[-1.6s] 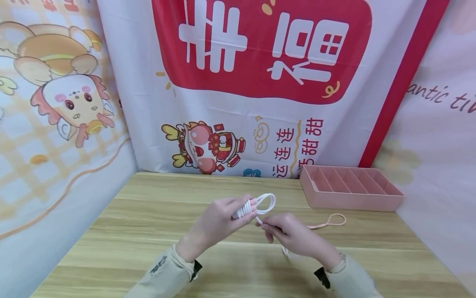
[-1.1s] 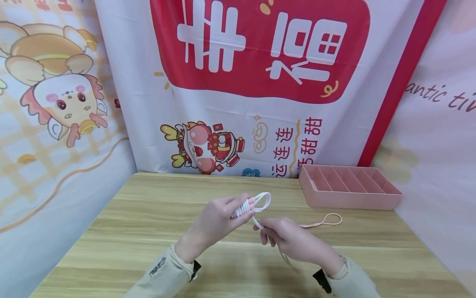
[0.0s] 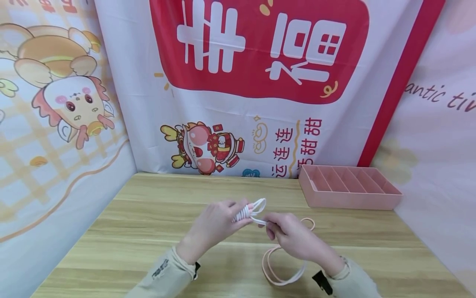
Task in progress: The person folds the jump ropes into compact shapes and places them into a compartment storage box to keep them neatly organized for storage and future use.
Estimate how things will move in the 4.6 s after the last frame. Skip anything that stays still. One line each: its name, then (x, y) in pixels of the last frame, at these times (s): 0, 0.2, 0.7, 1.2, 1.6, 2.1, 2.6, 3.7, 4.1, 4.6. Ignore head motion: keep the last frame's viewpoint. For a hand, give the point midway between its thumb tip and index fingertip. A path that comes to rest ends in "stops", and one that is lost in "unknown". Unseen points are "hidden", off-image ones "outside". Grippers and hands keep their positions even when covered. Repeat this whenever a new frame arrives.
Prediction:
pink and white jump rope: (244, 214) (247, 216) (250, 218) (250, 218) (248, 217) (247, 218) (249, 220) (251, 228) (253, 231) (258, 236)
left hand: (246, 215) (247, 217) (245, 217) (245, 218) (244, 219) (243, 219) (248, 223) (250, 227) (252, 231) (257, 235)
right hand: (262, 228) (259, 228) (256, 225) (256, 224) (259, 220) (258, 219) (257, 221) (260, 213) (268, 206) (268, 211)

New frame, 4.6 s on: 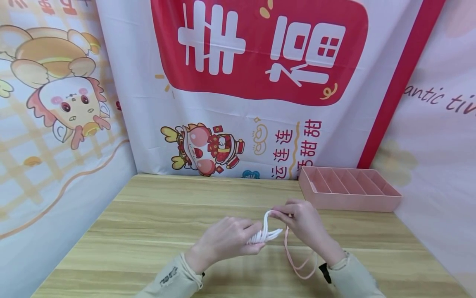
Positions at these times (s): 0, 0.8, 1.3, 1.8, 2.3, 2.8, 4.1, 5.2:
pink and white jump rope: (258, 237) (259, 225) (248, 213) (244, 208) (242, 212) (245, 217) (251, 233) (258, 235)
left hand: (257, 236) (262, 224) (252, 211) (246, 207) (244, 211) (247, 219) (254, 234) (260, 237)
right hand: (267, 212) (267, 222) (260, 230) (260, 233) (261, 231) (260, 229) (258, 232) (266, 215)

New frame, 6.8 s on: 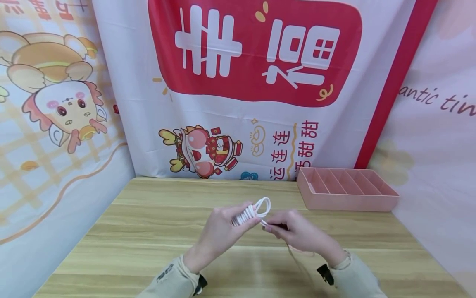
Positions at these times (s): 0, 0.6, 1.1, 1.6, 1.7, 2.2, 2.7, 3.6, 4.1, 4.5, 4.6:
pink and white jump rope: (247, 214) (242, 214) (247, 222) (252, 233) (253, 234) (255, 239) (254, 236) (257, 243) stops
left hand: (254, 212) (248, 212) (256, 223) (257, 239) (260, 239) (263, 237) (259, 236) (261, 249) (265, 248) (266, 243) (264, 242)

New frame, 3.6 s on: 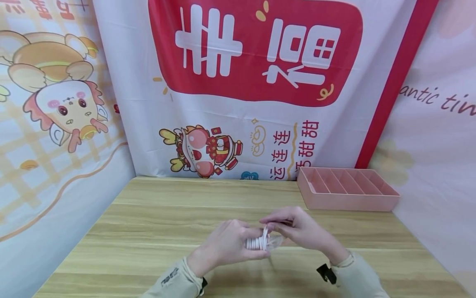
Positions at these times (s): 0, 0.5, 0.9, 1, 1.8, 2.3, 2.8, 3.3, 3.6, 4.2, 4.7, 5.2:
pink and white jump rope: (258, 243) (260, 243) (260, 240) (260, 240) (253, 224) (246, 213) (240, 209) (244, 215) (246, 220) (252, 234) (258, 241) (262, 239)
left hand: (262, 249) (266, 248) (266, 242) (264, 242) (260, 221) (249, 211) (246, 206) (248, 216) (252, 225) (257, 237) (264, 243) (268, 239)
right hand: (262, 226) (262, 223) (265, 222) (265, 223) (262, 223) (254, 228) (255, 229) (260, 228) (260, 229) (258, 237) (264, 226) (267, 222)

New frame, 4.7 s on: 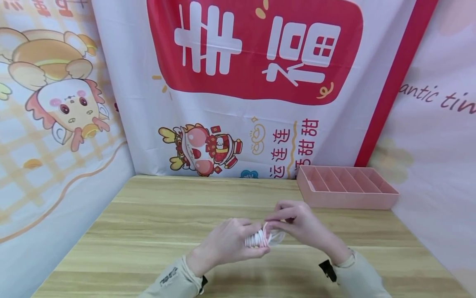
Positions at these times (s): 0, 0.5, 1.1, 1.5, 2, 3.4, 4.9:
pink and white jump rope: (257, 239) (261, 237) (249, 216) (242, 209) (246, 217) (258, 242) (254, 225)
left hand: (264, 240) (268, 236) (257, 213) (251, 207) (255, 218) (266, 243) (264, 224)
right hand: (263, 224) (267, 220) (262, 229) (260, 229) (260, 237) (268, 220) (276, 204)

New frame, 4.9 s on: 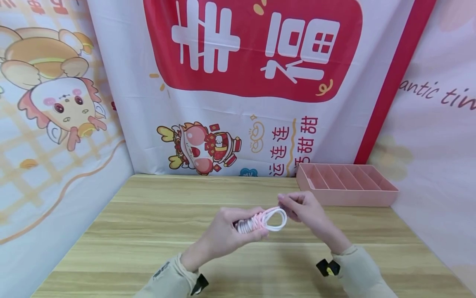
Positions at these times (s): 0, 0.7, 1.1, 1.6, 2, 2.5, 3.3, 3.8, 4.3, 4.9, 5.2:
pink and white jump rope: (253, 223) (251, 218) (252, 218) (251, 219) (252, 223) (250, 223) (248, 219) (239, 210) (235, 205) (230, 202) (228, 200)
left hand: (263, 223) (259, 215) (261, 216) (260, 218) (261, 222) (260, 219) (256, 211) (244, 199) (238, 193) (230, 188) (228, 186)
right hand: (275, 202) (268, 208) (273, 217) (270, 215) (271, 220) (268, 217) (278, 203) (277, 212) (279, 215) stops

